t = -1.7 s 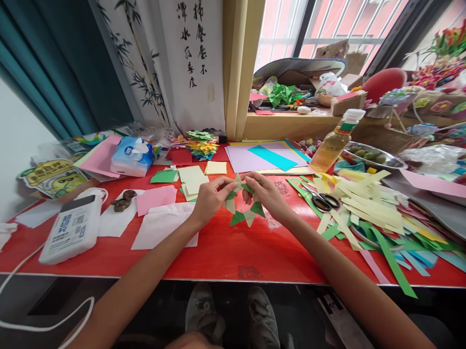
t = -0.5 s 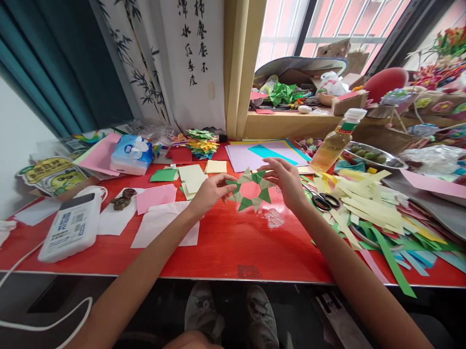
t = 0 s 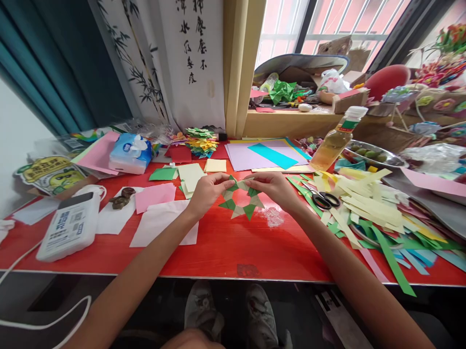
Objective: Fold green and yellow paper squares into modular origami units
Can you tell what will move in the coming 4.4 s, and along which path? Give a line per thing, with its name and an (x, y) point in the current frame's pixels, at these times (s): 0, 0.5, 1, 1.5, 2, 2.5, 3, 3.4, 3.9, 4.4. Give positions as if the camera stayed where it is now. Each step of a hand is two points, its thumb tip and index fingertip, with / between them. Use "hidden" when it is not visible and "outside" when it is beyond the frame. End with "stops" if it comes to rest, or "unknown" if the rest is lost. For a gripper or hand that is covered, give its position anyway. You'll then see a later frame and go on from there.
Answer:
green and pale yellow origami star ring: (241, 198) (240, 196) (232, 177) (235, 188) (233, 188) (233, 199) (235, 194) (236, 192) (234, 192) (220, 155)
left hand: (235, 180)/(236, 184) (236, 179)/(237, 180) (218, 170)/(220, 171) (225, 172)/(226, 169) (228, 174)/(229, 174) (234, 181)/(235, 182) (229, 177)/(232, 178) (226, 172)/(228, 171) (225, 176)/(228, 179) (212, 151)/(211, 159)
right hand: (249, 182)/(243, 185) (248, 180)/(244, 185) (254, 172)/(246, 177) (249, 177)/(245, 186) (248, 178)/(241, 180) (242, 187)/(239, 192) (246, 181)/(244, 185) (246, 180)/(247, 188) (244, 184)/(240, 185) (260, 168)/(253, 170)

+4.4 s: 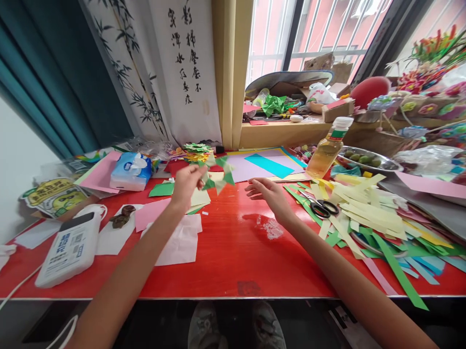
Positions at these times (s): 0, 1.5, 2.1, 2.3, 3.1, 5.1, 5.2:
green and pale yellow origami star ring: (216, 171) (194, 148) (200, 147) (201, 147) (204, 149) hidden hidden
left hand: (209, 168)/(208, 175) (185, 142)/(184, 143) (198, 157)/(198, 145) (200, 157)/(199, 145) (204, 161)/(204, 146) (205, 169)/(204, 146) unknown
right hand: (255, 181)/(249, 183) (243, 200)/(240, 203) stops

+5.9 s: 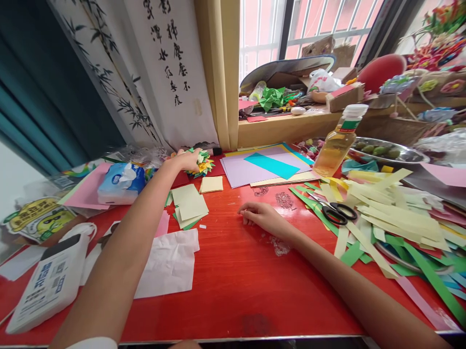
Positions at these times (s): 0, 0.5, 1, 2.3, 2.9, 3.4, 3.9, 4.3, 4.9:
left hand: (200, 171)/(201, 150) (197, 162)/(199, 140) (202, 172)/(209, 152) (200, 162)/(202, 141) (202, 171)/(207, 150) (195, 161)/(196, 139) (202, 167)/(208, 149) (199, 160)/(199, 137) (198, 172)/(197, 149)

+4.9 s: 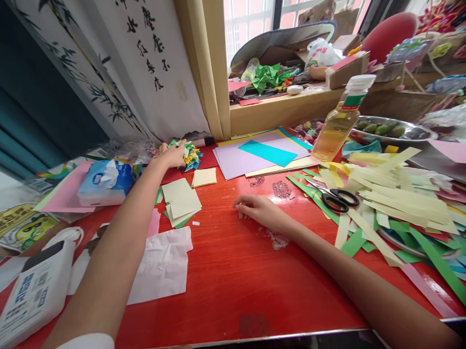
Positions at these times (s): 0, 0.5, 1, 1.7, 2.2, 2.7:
left hand: (188, 165)/(184, 140) (185, 159)/(186, 134) (189, 157)/(185, 131) (189, 159)/(185, 134) (190, 150)/(180, 129) (301, 190)/(303, 174)

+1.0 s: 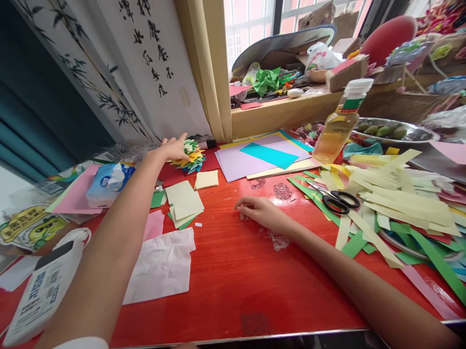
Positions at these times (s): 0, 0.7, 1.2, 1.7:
left hand: (192, 160)/(188, 134) (192, 163)/(189, 138) (193, 153)/(183, 133) (299, 192)/(301, 177)

